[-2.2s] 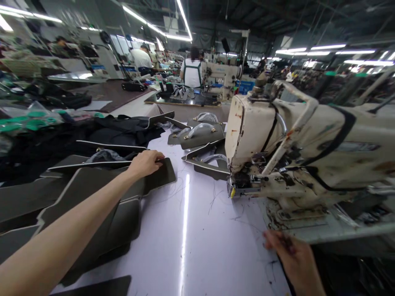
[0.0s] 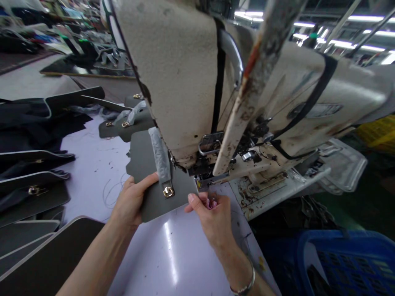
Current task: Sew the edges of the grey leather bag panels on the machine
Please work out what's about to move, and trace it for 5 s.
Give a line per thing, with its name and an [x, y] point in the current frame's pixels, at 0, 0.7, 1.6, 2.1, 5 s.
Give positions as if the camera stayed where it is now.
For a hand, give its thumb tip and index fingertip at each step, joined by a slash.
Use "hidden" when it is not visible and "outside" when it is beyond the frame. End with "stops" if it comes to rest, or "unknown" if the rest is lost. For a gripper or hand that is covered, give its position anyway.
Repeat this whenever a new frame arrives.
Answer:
grey leather bag panel with handle: [159, 174] [131, 221] outside hidden hidden
pink thread snips: [211, 202] [213, 234] outside outside hidden
left hand: [167, 175]/[158, 171] [134, 232]/[124, 215] outside/[164, 278] unknown
right hand: [191, 194]/[185, 209] [180, 244]/[181, 233] outside/[269, 294] outside unknown

